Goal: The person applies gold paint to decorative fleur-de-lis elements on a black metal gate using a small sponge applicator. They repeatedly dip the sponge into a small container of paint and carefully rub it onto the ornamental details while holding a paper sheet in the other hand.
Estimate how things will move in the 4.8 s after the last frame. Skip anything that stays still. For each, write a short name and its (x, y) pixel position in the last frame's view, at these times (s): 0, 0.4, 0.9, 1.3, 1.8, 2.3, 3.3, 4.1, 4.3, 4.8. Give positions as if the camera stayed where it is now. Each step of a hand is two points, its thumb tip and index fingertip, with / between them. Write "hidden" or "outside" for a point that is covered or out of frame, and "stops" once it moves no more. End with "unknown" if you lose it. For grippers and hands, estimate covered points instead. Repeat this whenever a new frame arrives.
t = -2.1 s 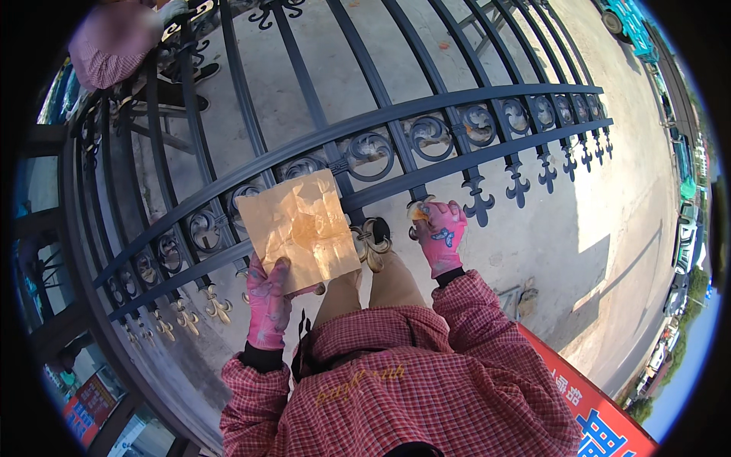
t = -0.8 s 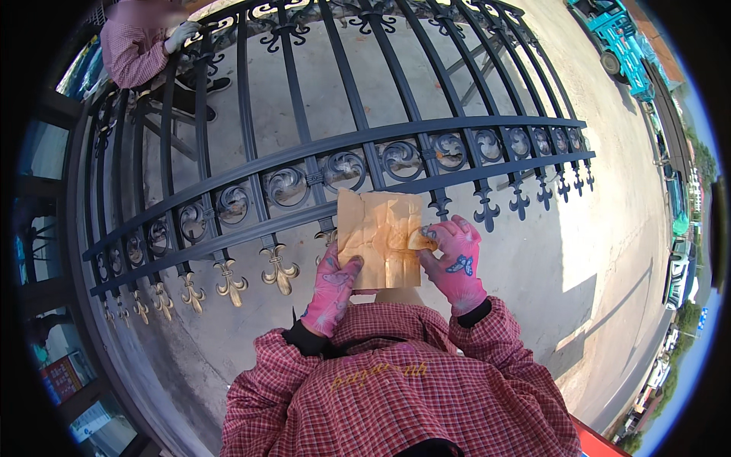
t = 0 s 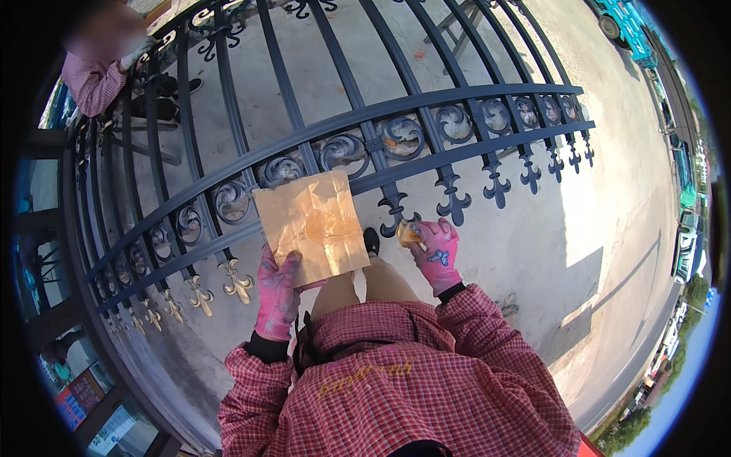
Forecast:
brown paper sheet with gold paint: (311, 227) (299, 234) (289, 236) (280, 239) (278, 240) (281, 235) (286, 233) (376, 230) (366, 210) (358, 194)
small gold-stained sponge: (408, 234) (432, 214) (383, 240) (417, 224) (424, 202) (425, 196) (374, 219) (401, 232) (470, 216) (455, 217)
left hand: (292, 254)/(285, 233) (279, 259)/(273, 237) (269, 261)/(263, 239) (261, 265)/(253, 243) (259, 267)/(255, 245) (262, 263)/(257, 241) (267, 259)/(263, 239) (353, 249)/(349, 225) (350, 234)/(338, 213) (345, 221)/(327, 206)
right hand: (412, 243)/(415, 230) (432, 219)/(431, 208) (386, 244)/(382, 234) (419, 233)/(421, 218) (421, 209)/(424, 197) (422, 204)/(428, 191) (376, 226)/(376, 213) (408, 247)/(407, 227) (469, 226)/(474, 211) (459, 230)/(461, 219)

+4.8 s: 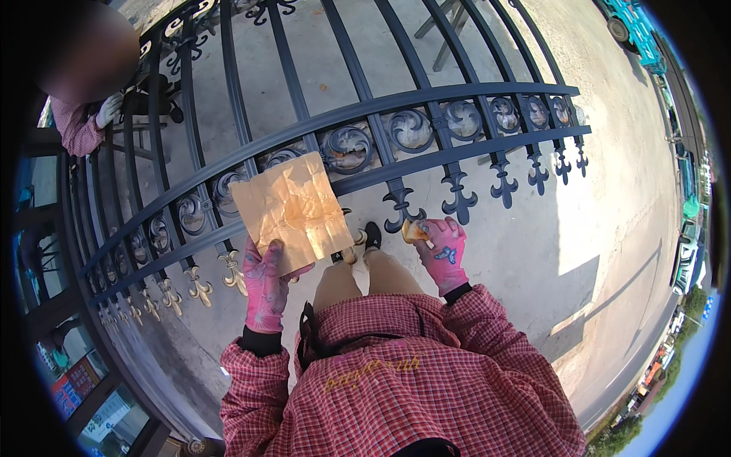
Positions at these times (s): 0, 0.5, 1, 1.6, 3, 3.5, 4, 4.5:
brown paper sheet with gold paint: (292, 213) (285, 213) (280, 216) (274, 219) (272, 215) (290, 216) (370, 226) (387, 198)
small gold-stained sponge: (412, 232) (439, 207) (389, 238) (426, 206) (389, 210) (414, 243) (402, 229) (462, 208)
left hand: (275, 242)/(266, 224) (266, 237)/(260, 219) (257, 240)/(254, 222) (252, 243)/(251, 224) (252, 238)/(250, 221) (270, 239)/(269, 217) (345, 245)/(344, 219) (369, 221)/(356, 199)
right hand: (416, 246)/(419, 234) (439, 216)/(436, 205) (397, 243)/(394, 229) (424, 213)/(428, 199) (390, 217)/(392, 202) (415, 250)/(417, 239) (403, 245)/(404, 224) (460, 217)/(466, 203)

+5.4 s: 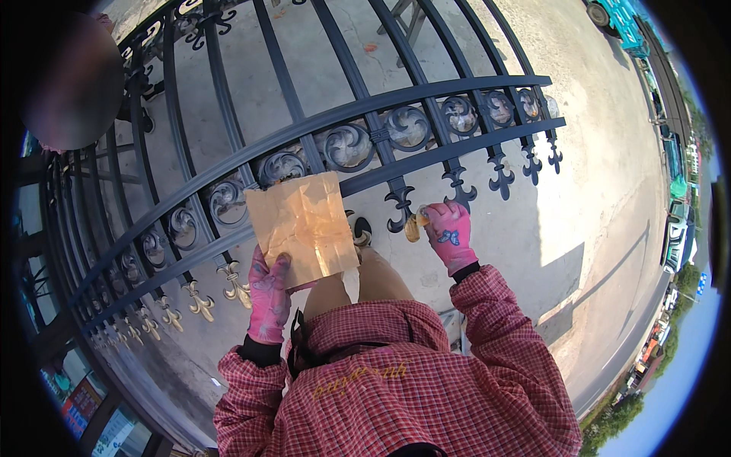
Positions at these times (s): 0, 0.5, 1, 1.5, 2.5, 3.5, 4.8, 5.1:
brown paper sheet with gold paint: (302, 230) (293, 231) (290, 231) (283, 232) (279, 227) (387, 227) (374, 198) (369, 201)
small gold-stained sponge: (421, 218) (411, 237) (413, 215) (406, 204) (404, 206) (413, 230) (484, 192) (473, 197)
left hand: (282, 256)/(274, 234) (273, 257)/(269, 236) (270, 256)/(265, 234) (263, 258)/(257, 236) (262, 253)/(255, 230) (363, 247)/(359, 220) (360, 220)/(349, 202) (354, 222)/(341, 204)
right hand: (429, 223)/(426, 211) (416, 240)/(415, 230) (417, 225)/(420, 212) (416, 208)/(415, 197) (399, 216)/(399, 200) (415, 241)/(416, 219) (483, 200)/(483, 189) (478, 203)/(479, 191)

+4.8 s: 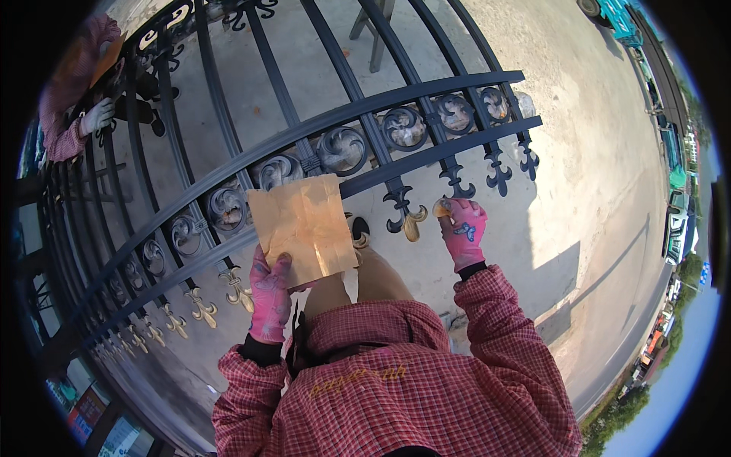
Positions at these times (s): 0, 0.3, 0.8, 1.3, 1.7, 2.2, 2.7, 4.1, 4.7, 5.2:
brown paper sheet with gold paint: (303, 231) (299, 234) (294, 236) (287, 236) (290, 234) (291, 234) (292, 236) (364, 242) (393, 211) (382, 206)
small gold-stained sponge: (441, 209) (429, 215) (398, 238) (404, 210) (418, 198) (418, 197) (391, 206) (379, 258) (456, 209) (471, 210)
left hand: (286, 256)/(280, 236) (281, 258)/(274, 237) (275, 259)/(269, 238) (269, 261)/(262, 240) (271, 259)/(263, 237) (273, 258)/(265, 237) (273, 262)/(268, 242) (342, 267)/(336, 239) (377, 238)/(362, 215) (369, 227)/(352, 210)
right hand: (440, 217)/(439, 206) (434, 220)/(435, 208) (405, 243)/(404, 231) (415, 214)/(414, 201) (418, 207)/(420, 194) (415, 206)/(418, 194) (391, 215)/(390, 201) (386, 267)/(386, 245) (461, 221)/(461, 208) (471, 217)/(469, 208)

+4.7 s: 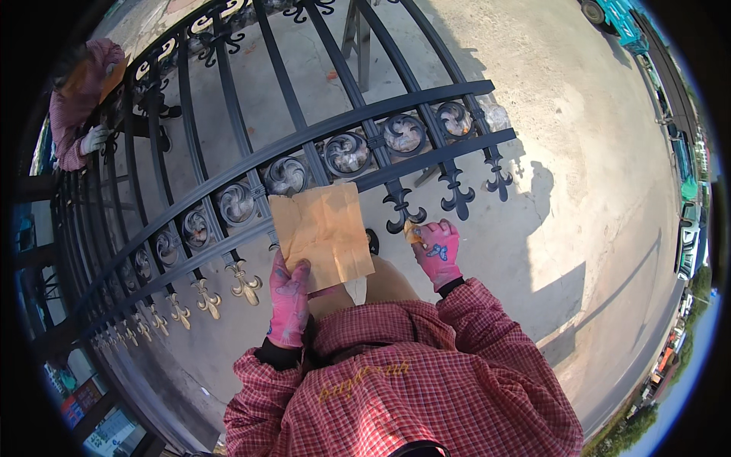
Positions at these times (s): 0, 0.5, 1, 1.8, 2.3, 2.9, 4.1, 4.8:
brown paper sheet with gold paint: (322, 236) (312, 231) (302, 231) (297, 232) (294, 231) (296, 226) (293, 233) (359, 240)
small gold-stained sponge: (412, 232) (429, 233) (441, 211) (406, 217) (406, 214) (426, 192) (398, 228) (382, 233)
left hand: (303, 262)/(295, 239) (294, 252)/(288, 234) (282, 252)/(278, 234) (278, 253)/(273, 234) (275, 252)/(270, 233) (276, 245)/(273, 226) (273, 253)/(271, 234) (334, 259)/(334, 233)
right hand: (417, 245)/(418, 232) (429, 241)/(426, 232) (441, 219)/(438, 209) (405, 229)/(402, 217) (414, 218)/(412, 204) (423, 208)/(423, 192) (396, 235)/(398, 220) (388, 250)/(394, 229)

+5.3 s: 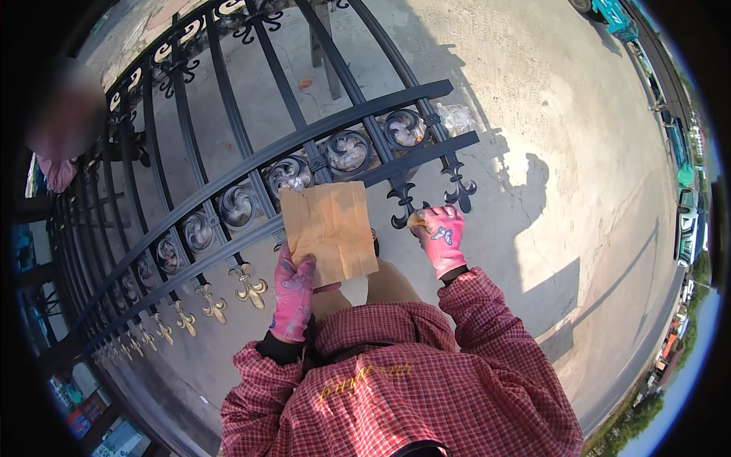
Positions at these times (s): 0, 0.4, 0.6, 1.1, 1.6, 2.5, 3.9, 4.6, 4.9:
brown paper sheet with gold paint: (328, 233) (327, 230) (315, 234) (304, 240) (294, 245) (288, 246) (292, 239) (311, 241) (294, 241)
small gold-stained sponge: (416, 221) (412, 225) (423, 217) (416, 217) (406, 226) (426, 198) (405, 205) (332, 252) (414, 241)
left hand: (308, 260)/(299, 235) (307, 255)/(298, 234) (297, 257)/(291, 237) (286, 262)/(280, 243) (276, 268)/(272, 249) (271, 268)/(266, 248) (275, 263)/(270, 243) (287, 265)/(289, 243) (272, 267)/(267, 241)
right hand: (420, 229)/(423, 218) (422, 227)/(418, 220) (437, 219)/(434, 211) (427, 215)/(422, 208) (418, 233)/(414, 222) (425, 205)/(423, 195) (401, 215)/(402, 203) (337, 272)/(332, 254) (412, 254)/(414, 239)

